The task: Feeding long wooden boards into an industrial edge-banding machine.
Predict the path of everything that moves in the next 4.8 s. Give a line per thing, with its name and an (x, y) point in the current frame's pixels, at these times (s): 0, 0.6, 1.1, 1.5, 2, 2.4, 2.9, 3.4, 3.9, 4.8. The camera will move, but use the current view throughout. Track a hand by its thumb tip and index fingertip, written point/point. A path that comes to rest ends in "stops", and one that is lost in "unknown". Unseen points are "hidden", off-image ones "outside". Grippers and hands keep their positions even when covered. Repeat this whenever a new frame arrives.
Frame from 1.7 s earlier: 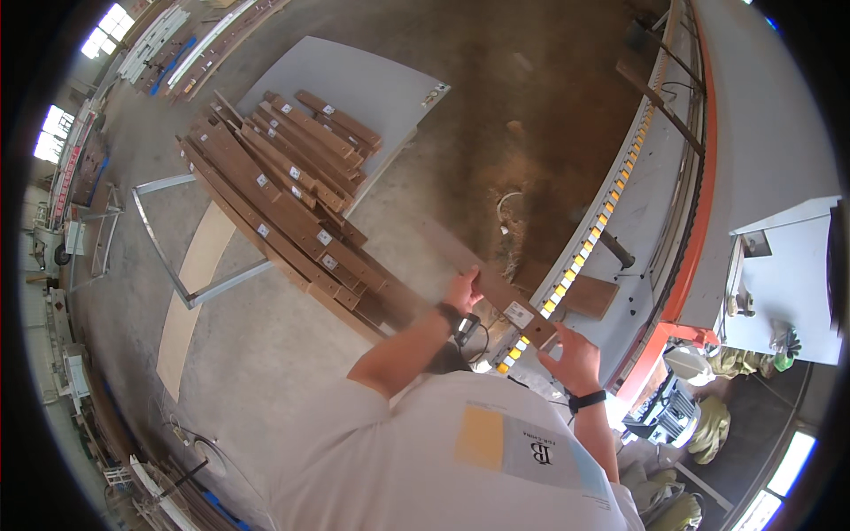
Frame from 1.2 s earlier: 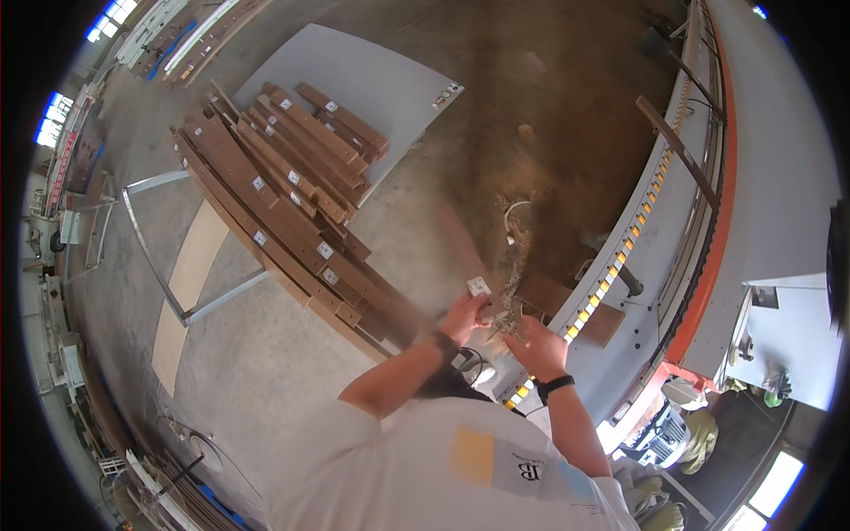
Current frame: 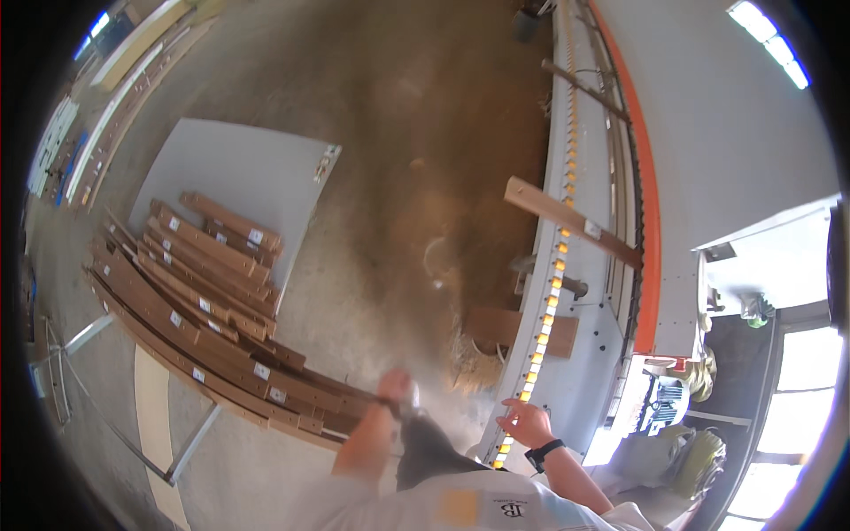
long brown labeled board: (574, 222) (574, 222) (574, 222) (528, 313) (524, 310) (533, 332) (483, 361) (441, 355) (360, 367) (371, 365)
long brown labeled board: (584, 90) (584, 90) (584, 90) (584, 90) (584, 90) (584, 90) (584, 90) (584, 90) (530, 325) (373, 352)
left hand: (405, 374)/(406, 370) (353, 402)/(352, 398) (369, 468)/(369, 463) (372, 481)/(370, 478) (359, 494)/(357, 488) (358, 438)/(355, 436) (424, 416)/(423, 406) (453, 363)/(458, 350) (371, 373)/(373, 359) (391, 358)/(404, 354)
right hand: (501, 417)/(507, 408) (501, 421)/(503, 403) (542, 405)/(547, 390) (575, 375)/(596, 348) (588, 369)/(603, 342) (569, 398)/(585, 377) (529, 418)/(544, 395) (500, 413)/(514, 384) (590, 366)/(601, 341) (461, 421)/(468, 384)

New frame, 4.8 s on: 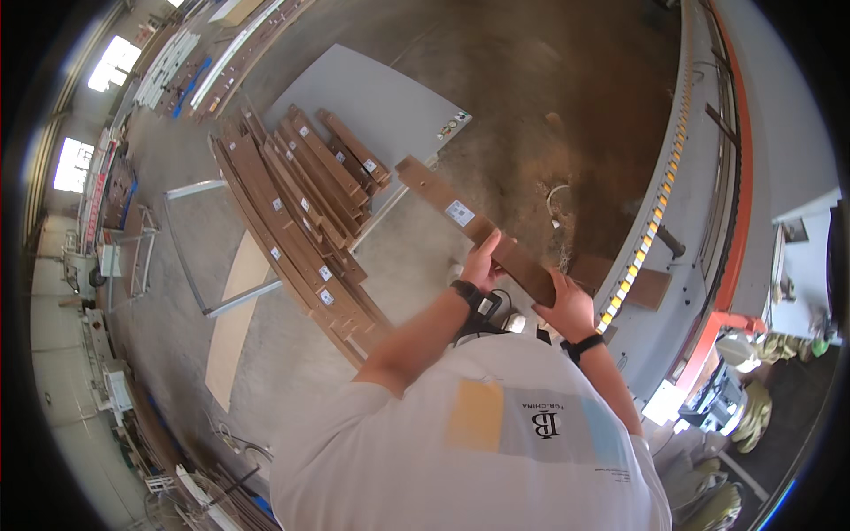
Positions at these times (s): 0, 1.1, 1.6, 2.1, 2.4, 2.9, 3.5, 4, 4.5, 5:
long brown labeled board: (471, 231) (375, 173) (345, 141) hidden hidden hidden hidden hidden hidden hidden
long brown labeled board: (475, 227) (371, 166) (345, 143) stops
medium brown labeled board: hidden hidden (711, 253) (711, 253) (711, 253) (681, 293) (677, 318) (627, 270) (563, 239) (498, 245)
short brown labeled board: hidden hidden hidden (734, 125) (734, 125) (734, 125) (734, 125) (734, 125) (734, 125) (684, 282)
left hand: (491, 229)/(503, 233) (401, 190)/(408, 196) (409, 209)/(406, 208) (408, 262)/(410, 261) (401, 249)/(403, 246) (480, 246)/(484, 240) (541, 254)/(549, 247) (522, 191)/(543, 203) (521, 213)/(532, 211) (457, 222)/(469, 218)
right hand: (538, 303)/(554, 267) (435, 233)/(446, 207) (507, 265)/(519, 252) (653, 277)/(652, 275) (683, 286)/(675, 284) (653, 292)/(651, 292) (667, 318)/(676, 304) (601, 319)/(624, 296) (643, 297)/(644, 289) (695, 295)/(688, 293)

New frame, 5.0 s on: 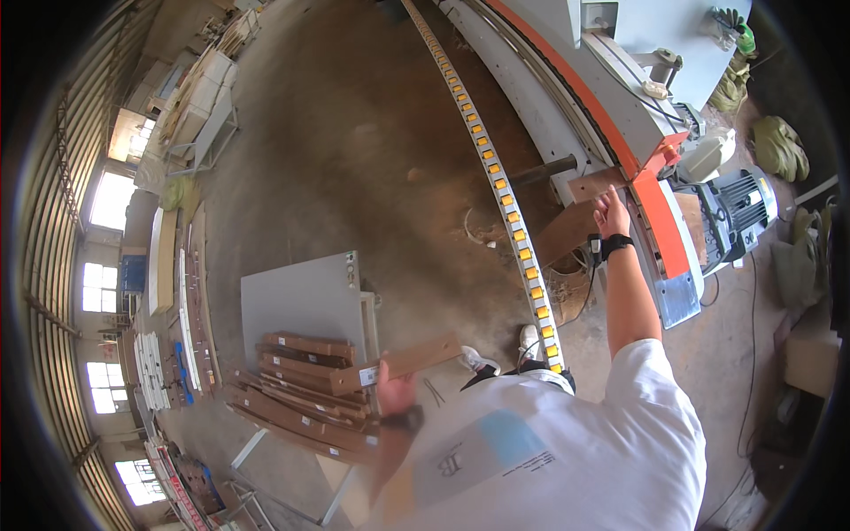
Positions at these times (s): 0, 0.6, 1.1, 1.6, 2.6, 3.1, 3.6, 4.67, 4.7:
medium brown labeled board: (396, 364) (409, 321) (367, 343) (360, 367) (396, 359) (389, 353) (396, 338) (401, 334) (400, 332)
short brown labeled board: (598, 183) (505, 265) (452, 301) (428, 347) (423, 357) (406, 353) (407, 336) stops
medium brown labeled board: hidden hidden (448, 39) (448, 39) (448, 39) (448, 39) (448, 39) (548, 266) (540, 273)
left hand: (380, 359)/(388, 347) (413, 311)/(425, 295) (394, 330)/(400, 318) (375, 356)/(391, 348) (411, 348)/(423, 346) (389, 347)/(399, 341) (385, 330)/(397, 324) (396, 328)/(405, 321) (395, 325)/(405, 318)
right hand: (610, 185)/(605, 190) (490, 287)/(488, 277) (485, 295)/(487, 269) (462, 348)/(455, 317) (477, 377)/(484, 352) (554, 391)/(558, 390) (597, 303)/(597, 305) (542, 266)/(539, 266) (544, 266)/(541, 265)

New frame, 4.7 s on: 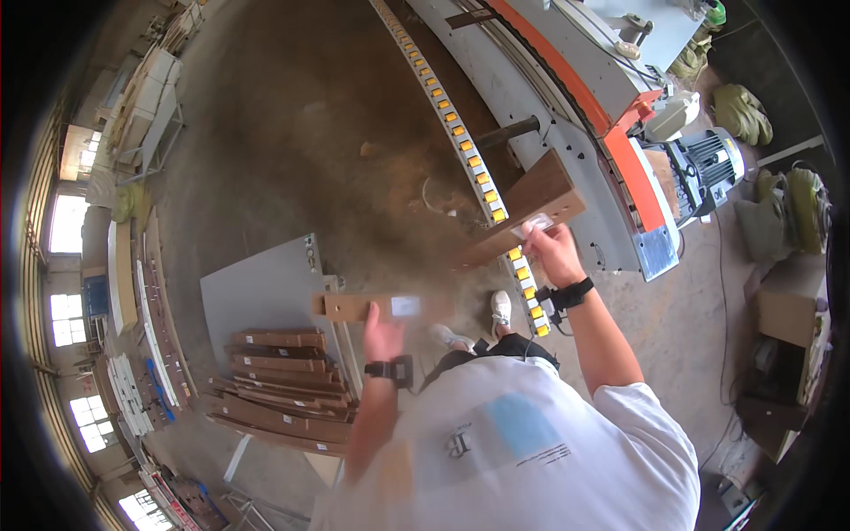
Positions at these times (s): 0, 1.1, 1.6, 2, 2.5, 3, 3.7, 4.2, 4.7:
medium brown labeled board: (379, 308) (352, 318) (345, 343) (297, 350) (277, 338) hidden hidden hidden hidden
short brown labeled board: (386, 308) (397, 298) (384, 321) (315, 342) (292, 325) (271, 309) stops
medium brown labeled board: (523, 230) (336, 314) (341, 346) (296, 351) (279, 340) hidden hidden hidden hidden
short brown labeled board: (470, 19) (470, 19) (470, 19) (516, 92) (552, 171) (403, 311) (324, 361) (293, 344) hidden
left hand: (371, 302)/(380, 293) (335, 312)/(359, 294) (343, 330)/(353, 323) (296, 344)/(307, 349) (369, 367)/(366, 365) (359, 318)/(371, 305) (332, 364)/(339, 367) (340, 345)/(343, 347) (378, 363)/(379, 362)
right hand: (526, 221)/(522, 222) (410, 327)/(410, 322) (400, 333)/(414, 328) (565, 185)/(567, 192) (565, 167)/(560, 175) (466, 302)/(466, 295) (466, 303)/(469, 295) (482, 310)/(484, 302) (554, 259)/(553, 259)

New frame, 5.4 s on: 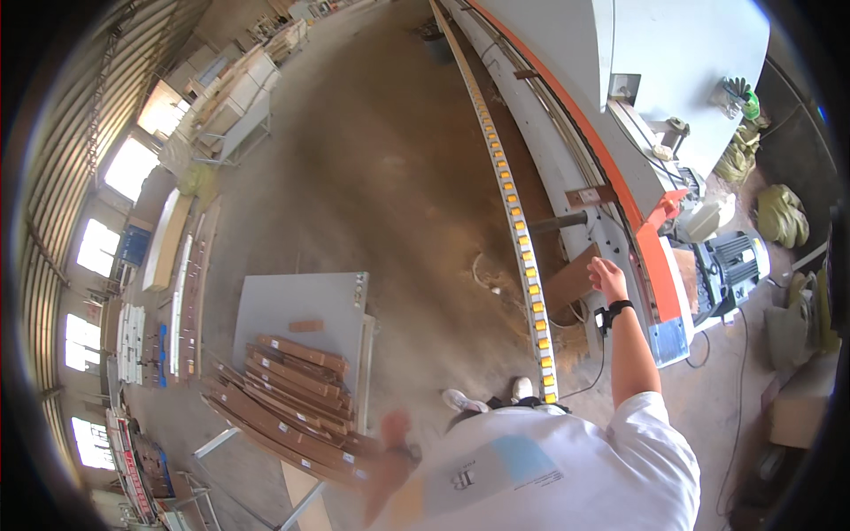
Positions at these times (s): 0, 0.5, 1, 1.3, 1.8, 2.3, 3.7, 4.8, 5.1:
short brown labeled board: (591, 196) (607, 239) (567, 281) (542, 304) (503, 332) (449, 345) (452, 327) (429, 339) (442, 343)
short brown labeled board: (526, 74) (526, 74) (526, 74) (526, 74) (526, 74) (526, 74) (538, 358) (438, 346) (451, 351)
left hand: (399, 410)/(399, 408) (392, 419)/(391, 416) (471, 346)/(461, 325) (509, 357)/(496, 316) (451, 348)/(438, 317) (438, 349)/(438, 330) (453, 346)/(458, 341) (437, 327)/(446, 325) (457, 332)/(455, 328)
right hand: (597, 255)/(592, 258) (603, 242)/(598, 246) (549, 312)/(546, 306) (521, 342)/(517, 330) (545, 339)/(547, 304) (557, 295)/(554, 287) (544, 315)/(543, 308) (468, 379)/(485, 362) (475, 385)/(497, 366)

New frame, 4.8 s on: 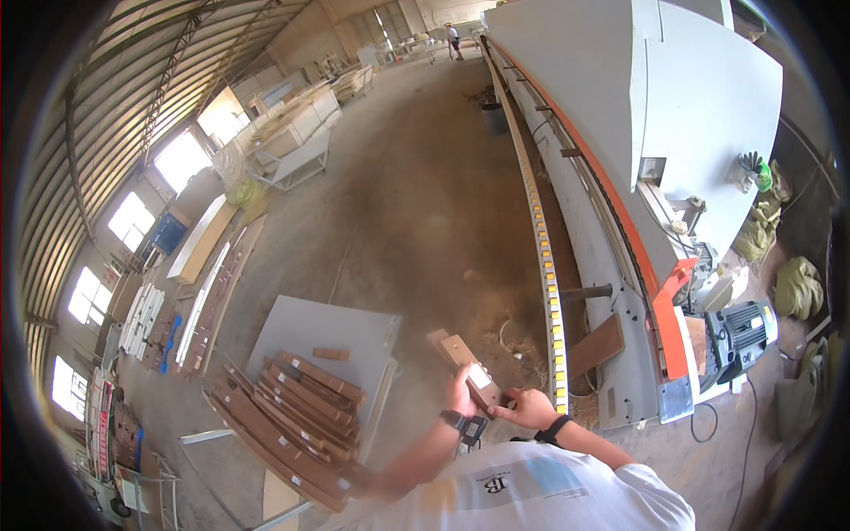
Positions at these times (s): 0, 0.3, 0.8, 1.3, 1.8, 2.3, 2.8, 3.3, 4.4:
short brown labeled board: (464, 368) (474, 372) (470, 377) (471, 376) (458, 380) (446, 387) (440, 396) (445, 389) (512, 382)
short brown labeled board: (473, 372) (486, 384) (492, 389) (476, 387) (455, 383) (484, 364) (489, 367) (494, 363) (539, 347)
short brown labeled board: (571, 153) (571, 153) (571, 153) (571, 153) (571, 153) (571, 153) (647, 253) (647, 249) (541, 344)
left hand: (469, 363)/(477, 364) (486, 370)/(484, 366) (482, 377)/(486, 372) (484, 375)/(481, 370) (466, 376)/(465, 373) (445, 382)/(453, 381) (440, 391)/(446, 390) (446, 386)/(453, 383) (515, 374)/(517, 370)
right hand: (491, 409)/(507, 399) (497, 415)/(517, 404) (501, 421)/(517, 409) (502, 415)/(516, 403) (521, 396)/(526, 381) (598, 316)/(594, 317) (623, 300)/(619, 303) (599, 333)/(598, 335) (535, 342)/(546, 344)

